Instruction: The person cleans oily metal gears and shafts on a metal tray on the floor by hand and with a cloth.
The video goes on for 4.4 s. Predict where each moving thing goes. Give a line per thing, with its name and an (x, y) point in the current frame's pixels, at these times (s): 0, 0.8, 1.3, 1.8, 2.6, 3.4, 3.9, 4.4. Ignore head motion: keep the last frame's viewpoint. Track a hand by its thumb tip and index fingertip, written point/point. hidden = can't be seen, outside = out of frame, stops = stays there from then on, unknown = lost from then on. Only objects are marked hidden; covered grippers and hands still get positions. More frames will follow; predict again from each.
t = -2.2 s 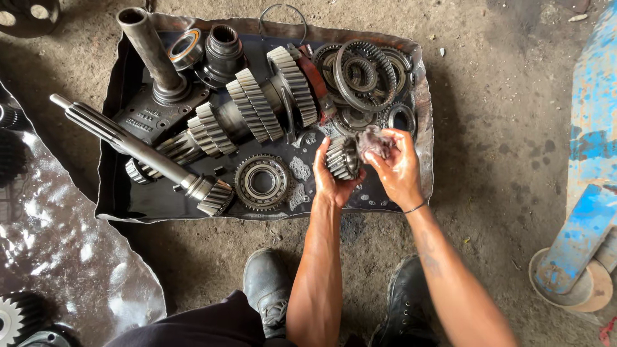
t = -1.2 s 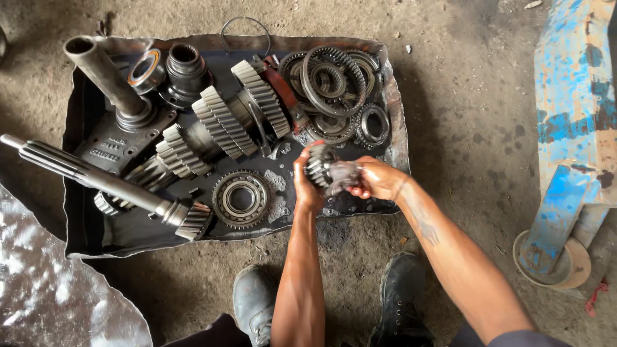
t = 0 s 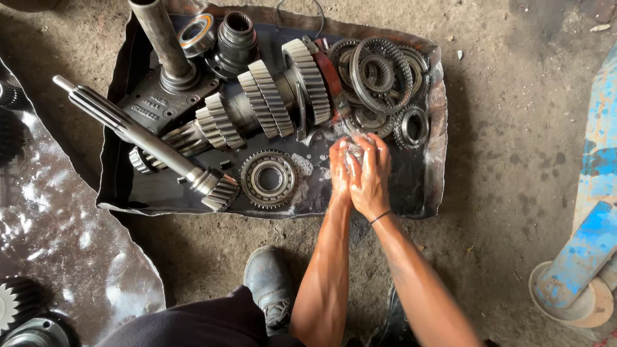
small steel gear: (353, 156) (350, 154) (353, 156) (354, 160) (356, 160) (357, 162) (366, 157) (357, 162)
small dirty cloth: (355, 148) (394, 170) (389, 177) (358, 150) (391, 168) (358, 155) (377, 142) (381, 160)
left hand: (340, 144)/(346, 141) (327, 145)/(342, 143) (331, 141)/(335, 143) (340, 148)/(344, 148) (336, 148)/(345, 148) (340, 147)/(348, 150) (362, 146)/(350, 145) (351, 145)/(343, 147)
right hand: (352, 159)/(359, 142) (393, 168)/(403, 157) (378, 175)/(380, 164) (368, 145)/(369, 139) (396, 176)/(406, 153) (366, 156)/(367, 143) (387, 131)/(379, 137) (375, 154)/(379, 148)

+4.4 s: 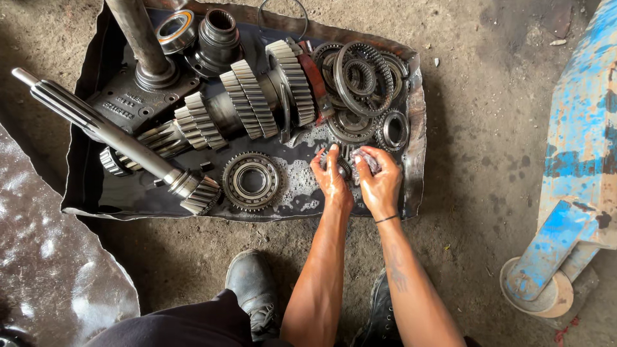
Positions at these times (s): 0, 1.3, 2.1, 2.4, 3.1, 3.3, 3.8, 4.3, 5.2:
small steel gear: (339, 165) (344, 158) (338, 159) (336, 160) (342, 158) stops
small dirty cloth: (364, 164) (366, 165) (370, 173) (384, 185) (389, 176) (375, 185) (355, 166) (352, 172) (353, 165)
left hand: (334, 148)/(325, 150) (336, 146)/(323, 145) (319, 152)/(323, 150) (319, 148)/(319, 147) (323, 145)/(323, 145) (325, 145)/(327, 142) (326, 144)/(322, 142) (325, 149)/(320, 144) (326, 151)/(324, 147)
right hand: (359, 158)/(362, 151) (358, 157)/(359, 156) (372, 164)/(372, 161) (389, 176)/(391, 172) (408, 159)/(411, 160) (381, 163)/(383, 163) (349, 166)/(355, 159) (356, 161)/(359, 157) (359, 161)/(358, 157)

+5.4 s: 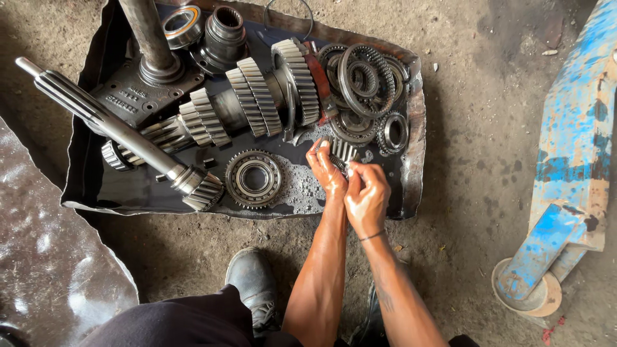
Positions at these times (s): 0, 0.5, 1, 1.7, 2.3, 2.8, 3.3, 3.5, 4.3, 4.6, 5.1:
small steel gear: (342, 153) (342, 154) (333, 155) (346, 154) (344, 155) (348, 155) (324, 167) (230, 176) (332, 138) (348, 139) (347, 150)
small dirty cloth: (357, 163) (356, 170) (355, 177) (367, 171) (360, 173) hidden hidden hidden hidden hidden (371, 170)
left hand: (323, 144)/(321, 140) (323, 148)/(323, 144) (308, 148)/(332, 146) (329, 139)/(329, 140) (329, 141)/(323, 142) (337, 143)/(333, 146) (333, 145)/(340, 154) (377, 154)/(382, 165) (405, 169)/(408, 178) (399, 165)/(402, 173) (329, 134)/(341, 142)
right hand: (356, 166)/(353, 159) (359, 160)/(356, 157) (362, 170)/(361, 163) (356, 162)/(359, 160) (355, 170)/(357, 161) (366, 161)/(365, 155) (313, 180)/(330, 180) (230, 180)/(239, 168) (340, 150)/(343, 148) (359, 150)/(366, 146) (380, 169)/(380, 160)

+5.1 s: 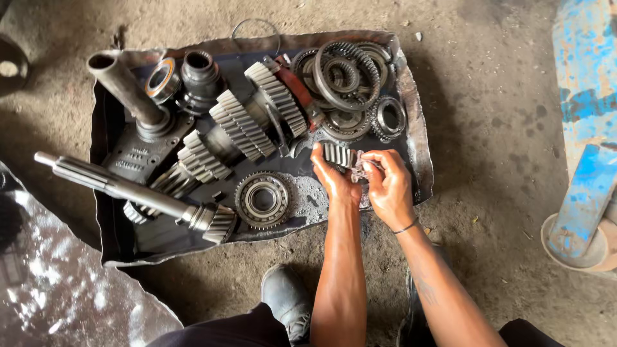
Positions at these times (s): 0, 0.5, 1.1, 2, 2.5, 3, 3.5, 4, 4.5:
small steel gear: (336, 155) (342, 153) (344, 162) (340, 164) (349, 157) (349, 155) (346, 155) (345, 156) (347, 163)
left hand: (313, 146)/(330, 148) (322, 145)/(330, 149) (326, 149)/(339, 156) (314, 157)/(344, 152) (325, 146)/(349, 146) (328, 142)/(336, 147) (327, 148)/(336, 155) (328, 148)/(341, 155) (323, 152)/(337, 157)
right hand: (368, 167)/(366, 158) (354, 163)/(353, 161) (359, 158)/(357, 155) (367, 168)/(367, 162) (362, 163)/(362, 157) (352, 166)/(349, 161) (350, 158)/(347, 155) (350, 158)/(346, 158) (349, 183)/(346, 179)

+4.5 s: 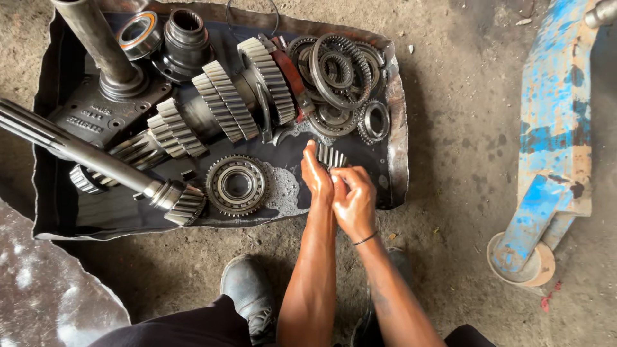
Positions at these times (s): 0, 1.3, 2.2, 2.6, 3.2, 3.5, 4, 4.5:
left hand: (309, 142)/(320, 149) (331, 132)/(320, 137) (316, 133)/(317, 142) (320, 134)/(320, 143) (319, 131)/(321, 141) (304, 131)/(332, 138) (309, 132)/(332, 139) (311, 134)/(331, 142)
right hand: (337, 178)/(335, 173) (356, 148)/(358, 148) (346, 158)/(344, 151) (349, 151)/(346, 146) (350, 155)/(347, 151) (357, 164)/(355, 158) (344, 157)/(345, 152) (347, 162)/(345, 152)

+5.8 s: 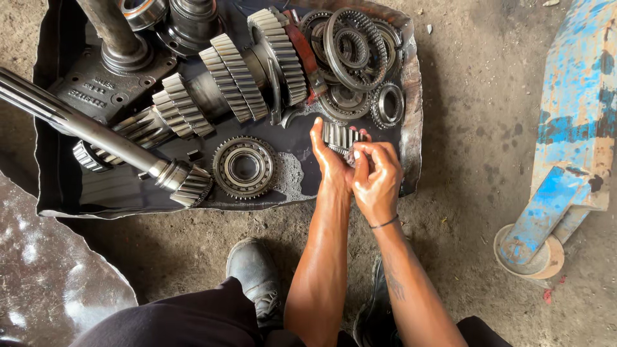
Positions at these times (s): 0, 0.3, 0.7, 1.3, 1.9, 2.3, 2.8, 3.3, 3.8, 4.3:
small steel gear: (339, 138) (338, 136) (334, 136) (343, 136) (350, 135) (357, 132) (355, 129) (350, 135) stops
small dirty cloth: (353, 156) (350, 154) (344, 157) (358, 135) (366, 154) (365, 148) (367, 142) (360, 147) (351, 160) (354, 152)
left hand: (316, 120)/(347, 126) (314, 118)/(343, 122) (312, 118)/(343, 125) (320, 120)/(343, 122) (325, 117)/(344, 120) (340, 108)/(352, 115) (346, 112)/(347, 118) (336, 112)/(345, 118) (326, 117)/(343, 122) (328, 114)/(352, 123)
right hand: (362, 147)/(360, 141) (358, 140)/(356, 138) (355, 143)/(353, 139) (364, 132)/(361, 130) (373, 142)/(374, 137) (373, 145)/(373, 138) (375, 138)/(377, 133) (367, 139)/(365, 135) (357, 157)/(355, 150) (365, 151)/(363, 144)

